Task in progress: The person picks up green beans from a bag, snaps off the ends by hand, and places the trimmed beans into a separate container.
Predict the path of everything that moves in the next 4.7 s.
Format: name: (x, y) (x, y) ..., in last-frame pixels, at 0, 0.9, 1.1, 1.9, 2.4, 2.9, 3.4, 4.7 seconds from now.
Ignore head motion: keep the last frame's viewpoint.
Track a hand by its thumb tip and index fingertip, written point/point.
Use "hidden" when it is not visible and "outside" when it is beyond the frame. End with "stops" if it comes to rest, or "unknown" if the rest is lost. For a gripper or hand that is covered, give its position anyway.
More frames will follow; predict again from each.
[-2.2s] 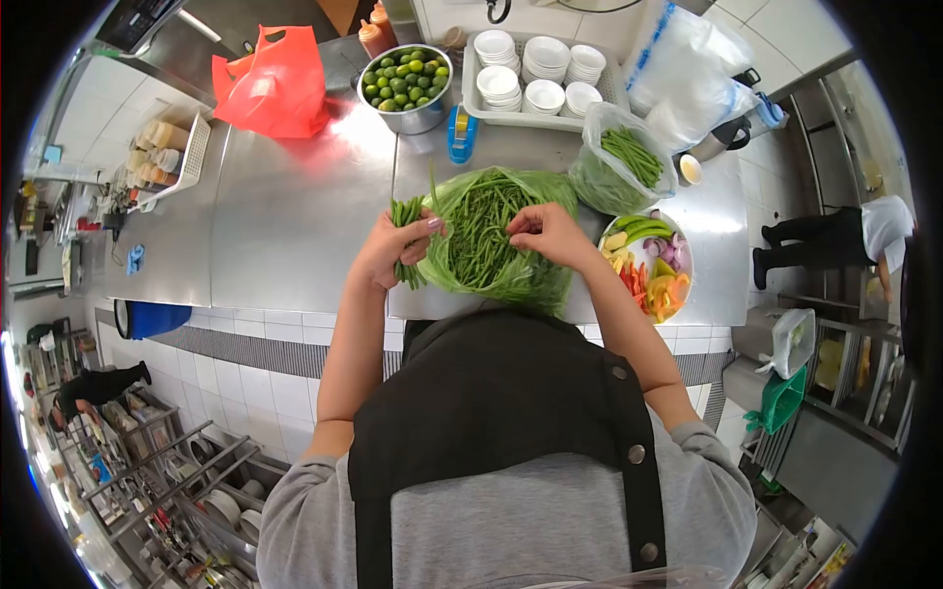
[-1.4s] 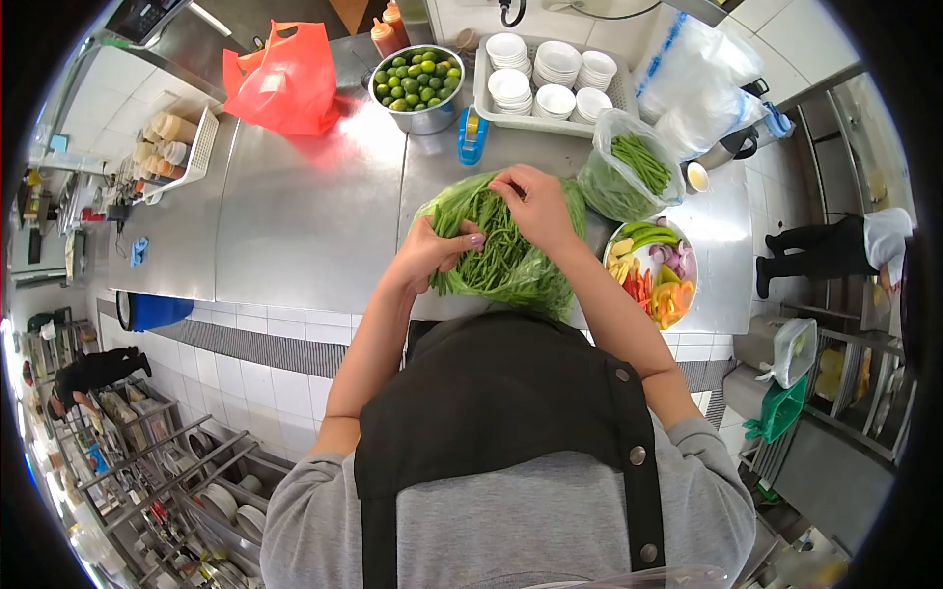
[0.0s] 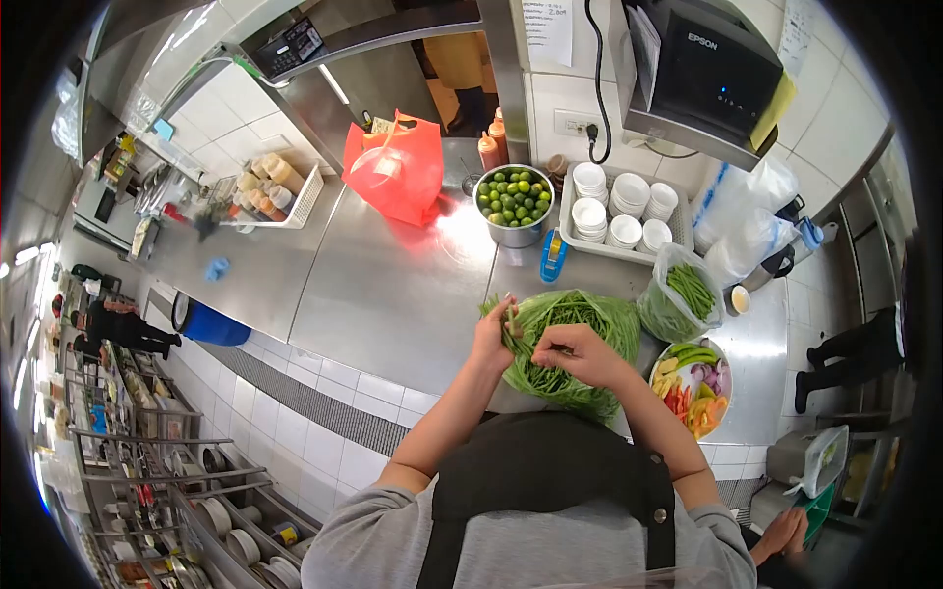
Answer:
bunch of green beans: (501, 324) (520, 340) (503, 330) (533, 333) (532, 356) (545, 359) (525, 340) (567, 390)
left hand: (507, 296)/(512, 300) (540, 327)/(544, 328) (517, 302)/(523, 304) (565, 338)/(562, 329) (558, 347)/(560, 345) (571, 350)/(569, 347) (548, 326)/(544, 320) (580, 382)/(588, 375)
right hand: (540, 361)/(543, 361) (571, 340)/(566, 337) (567, 337)/(565, 332) (570, 326)/(575, 305) (576, 327)/(579, 324) (601, 328)/(607, 317) (563, 338)/(559, 338) (580, 344)/(572, 361)

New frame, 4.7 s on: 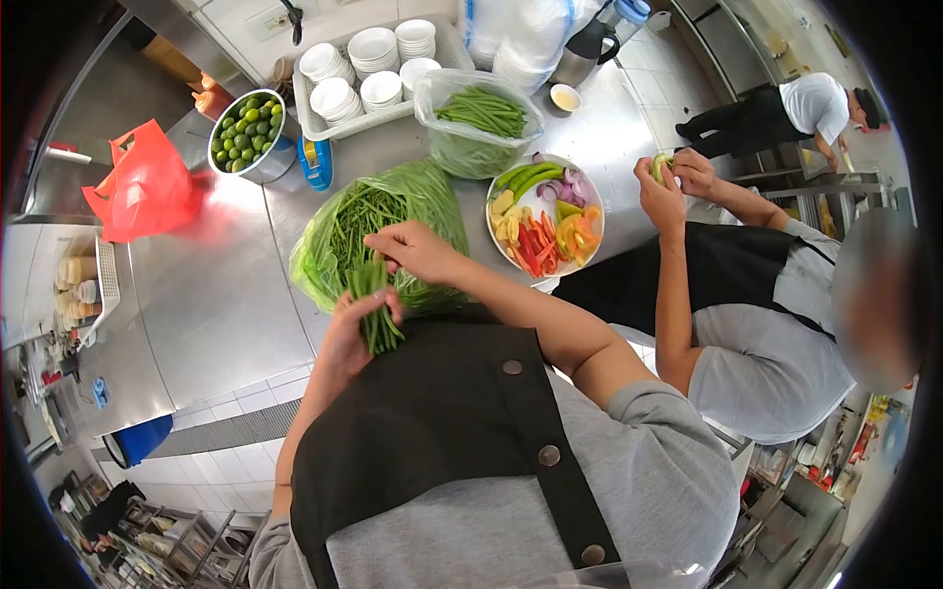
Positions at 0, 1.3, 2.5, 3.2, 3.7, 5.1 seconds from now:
bunch of green beans: (374, 306) (501, 61) hidden hidden hidden hidden
left hand: (382, 290)/(391, 274) (352, 269)/(355, 312) (301, 414)/(354, 388) (279, 381)/(331, 361) (253, 353)/(288, 360) (260, 354)/(342, 325)
right hand: (366, 243)/(376, 263) (464, 66)/(482, 65) (352, 349)/(334, 336) (353, 304)/(348, 313) (333, 364)/(330, 351) (510, 394)/(511, 411)

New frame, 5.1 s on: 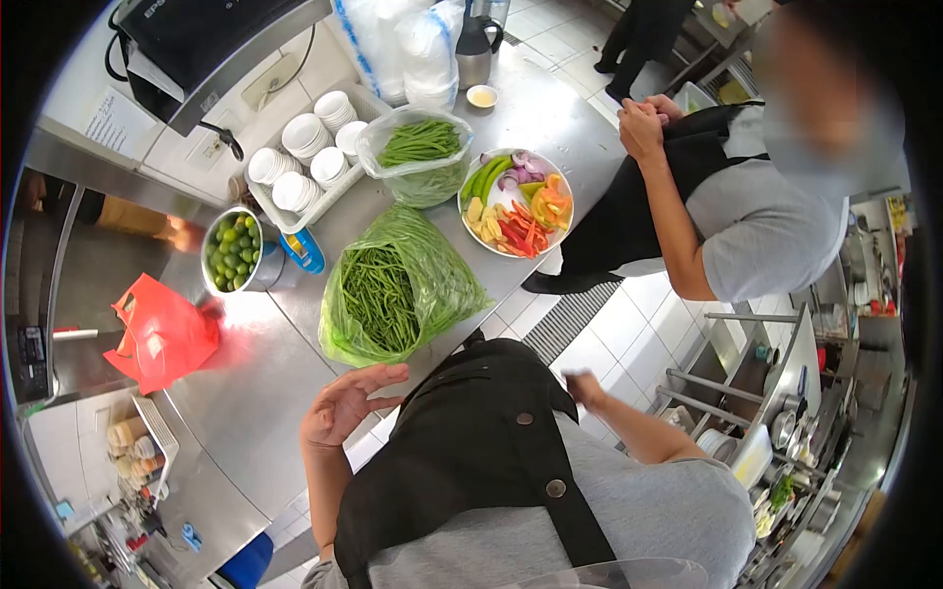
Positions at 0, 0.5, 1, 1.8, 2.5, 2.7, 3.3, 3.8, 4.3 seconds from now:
left hand: (326, 414)/(385, 366) (352, 381)/(399, 357) (351, 379)/(389, 358) (355, 363)/(389, 342) (363, 355)/(395, 337) (374, 362)/(405, 343) (368, 358)/(400, 339) (392, 359)/(422, 342) unknown
right hand: (563, 371)/(571, 386) (546, 429)/(540, 435) (517, 416)/(516, 408) unknown

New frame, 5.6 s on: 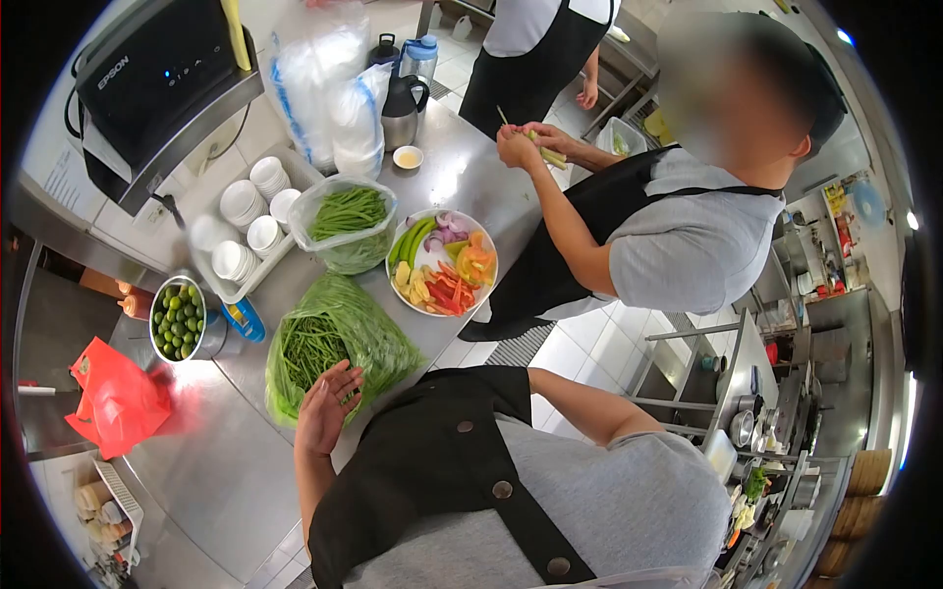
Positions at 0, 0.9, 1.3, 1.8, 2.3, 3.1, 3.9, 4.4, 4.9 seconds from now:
small bunch of green beans: hidden hidden hidden hidden hidden (306, 391) (291, 416) (298, 430) (285, 412)
left hand: (325, 380)/(346, 363) (347, 359)/(368, 344) (337, 377)/(357, 359) (224, 403)/(240, 381) (319, 402)/(329, 395) (309, 392)/(306, 377) (298, 418)/(295, 414) (305, 424)/(302, 423) (286, 399)/(286, 399)
right hand: (488, 393)/(485, 384) (469, 391)/(474, 384) (502, 408)/(509, 399) (400, 398)/(404, 394) (298, 347)/(294, 342) (316, 392)/(318, 384) (295, 409)/(299, 405) (309, 407)/(313, 410) (312, 419)/(311, 412)

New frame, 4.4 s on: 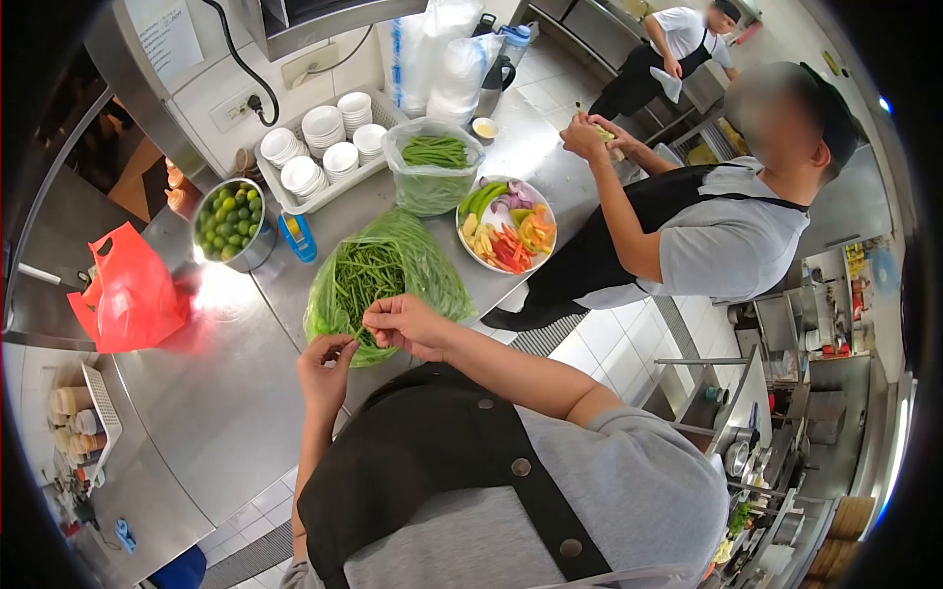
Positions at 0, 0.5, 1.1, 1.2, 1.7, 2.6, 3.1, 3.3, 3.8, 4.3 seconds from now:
small bunch of green beans: (342, 348) (335, 324) (314, 327) (301, 318) (337, 327) (322, 320) (334, 332) (335, 339) (305, 324) (289, 332)
left hand: (351, 343)/(348, 341) (342, 309)/(340, 310) (301, 311)/(304, 314) (293, 312)/(294, 314) (337, 319)/(337, 313) (343, 304)/(343, 301) (357, 323)/(356, 318) (362, 325)/(363, 325) (311, 298)/(315, 297) (286, 306)/(291, 305)
right hand: (365, 321)/(367, 326) (363, 336)/(361, 332) (355, 347)/(358, 340) (364, 338)/(359, 327) (394, 263)/(384, 249) (346, 322)/(356, 313) (352, 306)/(355, 306) (355, 302)/(359, 301) (343, 335)/(348, 342) (339, 347)/(350, 344)

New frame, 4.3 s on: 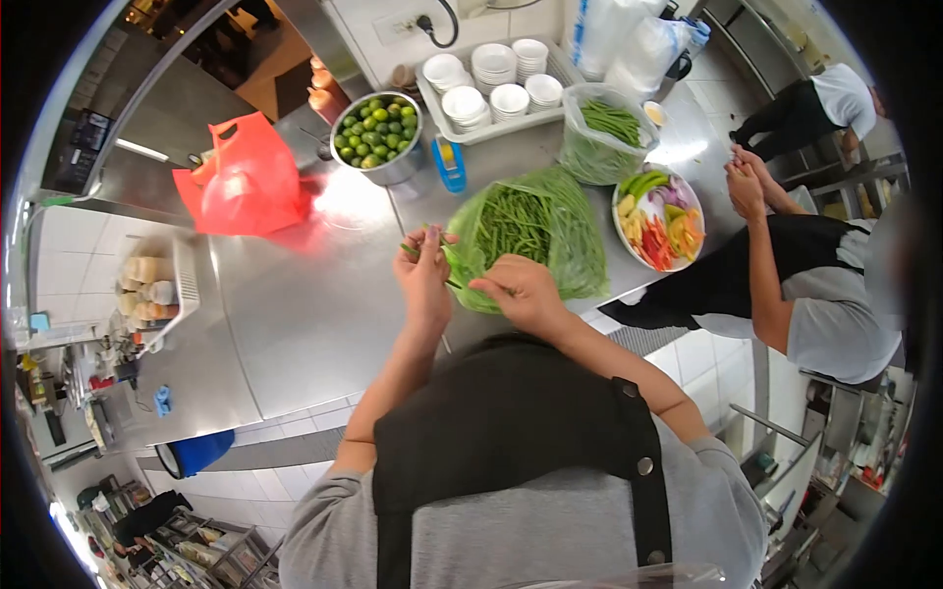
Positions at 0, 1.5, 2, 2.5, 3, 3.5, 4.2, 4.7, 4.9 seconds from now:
small bunch of green beans: (424, 258) (484, 232) (439, 236) (440, 247) (442, 264) (460, 256) (437, 248) (436, 257) (442, 258)
left hand: (430, 230)/(434, 231) (519, 221)/(519, 218) (445, 203)/(453, 201) (444, 215)/(450, 213) (429, 238)/(437, 247) (482, 235)/(489, 230) (459, 217)/(465, 209) (441, 219)/(449, 220) (439, 219)/(448, 225)
right hand: (477, 288)/(489, 289) (552, 225)/(552, 226) (501, 258)/(503, 259) (494, 286)/(497, 281) (532, 225)/(541, 216) (503, 286)/(493, 252) (511, 272)/(511, 265) (468, 296)/(475, 290) (463, 313)/(468, 307)

